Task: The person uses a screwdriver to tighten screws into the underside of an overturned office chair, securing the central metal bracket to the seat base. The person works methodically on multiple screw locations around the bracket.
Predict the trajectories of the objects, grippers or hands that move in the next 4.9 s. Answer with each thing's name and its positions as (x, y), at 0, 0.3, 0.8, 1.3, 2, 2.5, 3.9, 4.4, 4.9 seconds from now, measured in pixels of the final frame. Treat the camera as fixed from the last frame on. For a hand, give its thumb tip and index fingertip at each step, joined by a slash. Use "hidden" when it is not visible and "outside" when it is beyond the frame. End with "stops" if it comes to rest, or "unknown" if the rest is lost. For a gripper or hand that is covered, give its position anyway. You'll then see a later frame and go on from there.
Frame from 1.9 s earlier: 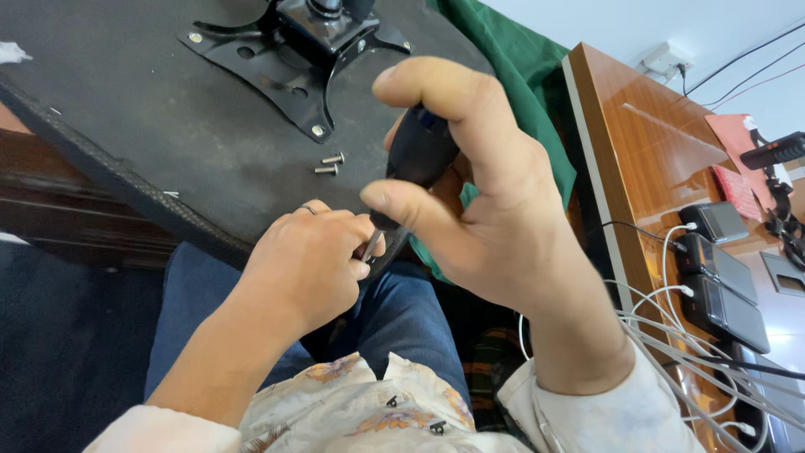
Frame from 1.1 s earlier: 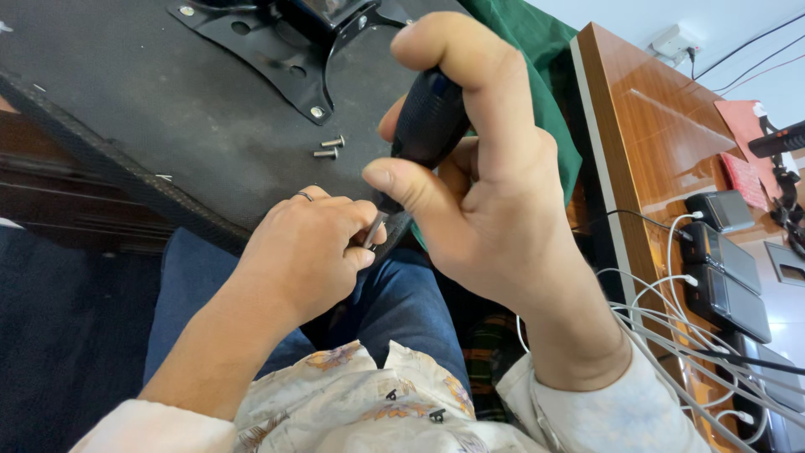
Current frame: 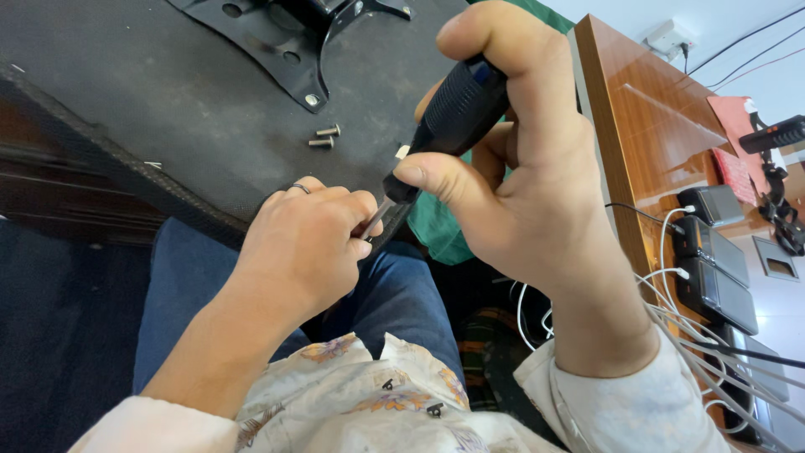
black-handled screwdriver: (443, 133) (439, 132) (447, 117) (445, 124) (446, 122) (450, 121) (469, 127) (487, 125) (460, 136)
left hand: (366, 245)/(363, 237) (365, 244)/(362, 237) (363, 245)/(364, 237) (362, 245)/(365, 237) (453, 206)/(431, 139) (407, 181)/(420, 138) (382, 237)/(383, 226) (387, 232)/(379, 225) (377, 238)/(382, 221)
right hand: (402, 169)/(464, 48) (423, 168)/(442, 28) (386, 126)/(450, 40) (411, 173)/(443, 81) (394, 157)/(433, 98) (408, 149)/(436, 109) (432, 154)/(456, 72) (432, 139)/(466, 92) (445, 173)/(445, 76)

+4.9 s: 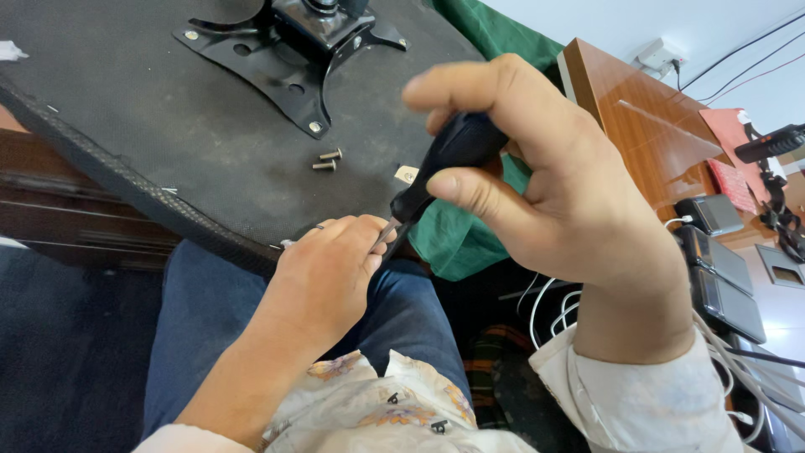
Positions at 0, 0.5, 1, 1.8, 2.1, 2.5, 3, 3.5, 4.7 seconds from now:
black-handled screwdriver: (445, 156) (450, 153) (434, 155) (434, 145) (439, 143) (448, 148) (450, 144) (446, 144) (443, 137)
left hand: (378, 253)/(382, 238) (380, 251)/(382, 236) (376, 253)/(378, 241) (378, 250)/(380, 236) (333, 256)/(327, 251) (348, 372)/(350, 368) (357, 355)/(353, 336) (384, 386)/(359, 384) (388, 397)/(380, 376)
right hand: (433, 190)/(429, 104) (434, 191)/(434, 111) (404, 191)/(417, 86) (389, 168)/(414, 81) (381, 168)/(423, 53) (390, 172)/(438, 60) (398, 165)/(461, 58) (393, 162)/(460, 57) (425, 152)/(458, 86)

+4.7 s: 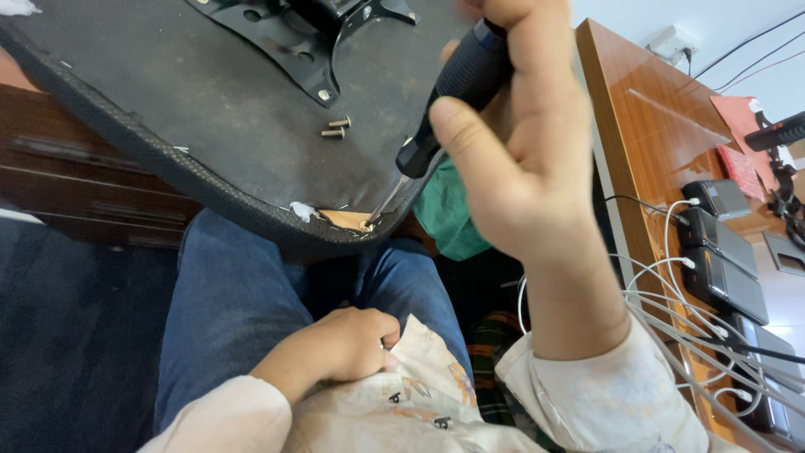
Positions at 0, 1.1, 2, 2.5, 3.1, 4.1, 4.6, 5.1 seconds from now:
black-handled screwdriver: (453, 91) (441, 73) (436, 71) (429, 58) (412, 61) (407, 85) (432, 85) (416, 92)
left hand: (390, 368)/(382, 349) (428, 395)/(406, 359) (382, 227)/(374, 217) (380, 229)/(374, 215) (380, 228)/(375, 218) (378, 228)/(376, 219) stops
right hand: (434, 108)/(469, 35) (426, 96)/outside (397, 92)/outside (416, 86)/outside (381, 94)/(399, 3) (411, 114)/(422, 8) (389, 96)/(431, 42) (401, 126)/(406, 30)

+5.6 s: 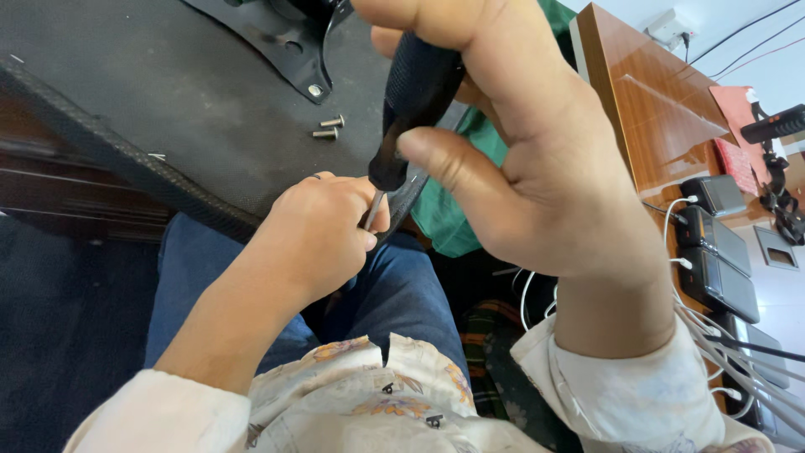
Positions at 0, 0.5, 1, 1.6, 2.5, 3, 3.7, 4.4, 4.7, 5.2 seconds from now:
black-handled screwdriver: (411, 106) (429, 99) (415, 108) (434, 93) (427, 98) (444, 88) (433, 95) (412, 112) (420, 102) (438, 101)
left hand: (370, 237)/(371, 233) (368, 234)/(375, 231) (366, 231)/(373, 230) (364, 230)/(373, 228) (358, 225)/(370, 228) (363, 232)/(374, 230) (362, 229)/(370, 230) (362, 232)/(370, 236) (360, 229)/(370, 234) (356, 227)/(370, 229)
right hand: (385, 171)/(400, 77) (416, 132)/(422, 72) (401, 130)/(392, 49) (409, 123)/(420, 64) (389, 146)/(426, 31) (383, 109)/outside (370, 123)/outside (376, 165)/(428, 19) (368, 137)/(447, 28) (422, 152)/outside

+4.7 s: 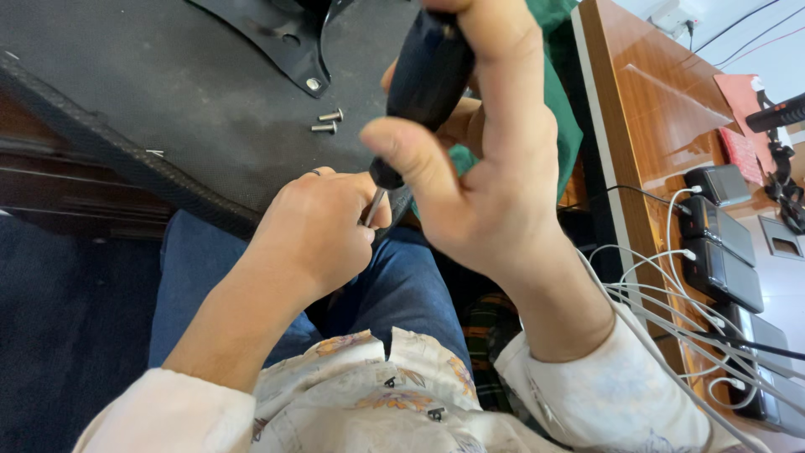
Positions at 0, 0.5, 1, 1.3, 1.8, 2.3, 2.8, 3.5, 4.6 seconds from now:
black-handled screwdriver: (418, 96) (436, 95) (416, 94) (427, 90) (412, 92) (434, 120) (440, 98) (461, 93) (465, 117)
right hand: (366, 132)/(444, 19) (421, 146)/outside (385, 135)/(468, 6) (387, 127)/outside (430, 70)/outside (437, 57)/(468, 33) (400, 130)/(447, 26) (422, 117)/(485, 18) (424, 131)/(515, 25)

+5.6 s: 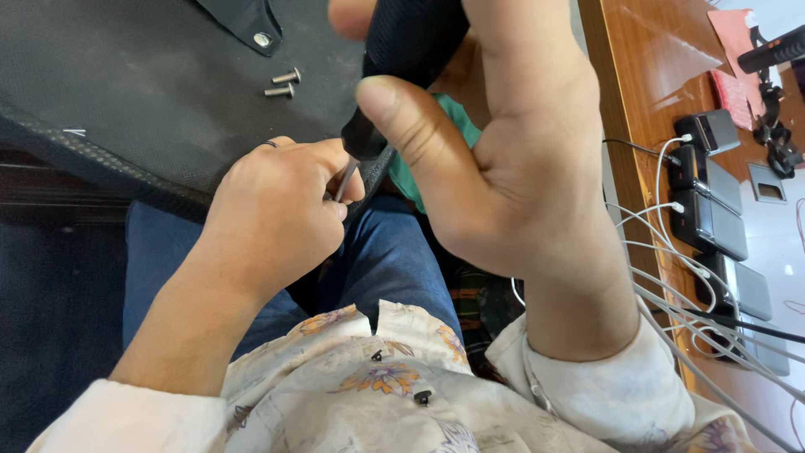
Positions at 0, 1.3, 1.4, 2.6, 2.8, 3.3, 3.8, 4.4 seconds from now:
black-handled screwdriver: (400, 60) (381, 69) (381, 65) (395, 54) (379, 112) (364, 136) (358, 126) (380, 26)
right hand: (367, 103)/outside (358, 127)/outside (349, 115)/outside (376, 96)/(427, 17) (389, 71)/(414, 45) (355, 100)/(404, 69) (368, 73)/(413, 30) (350, 52)/outside

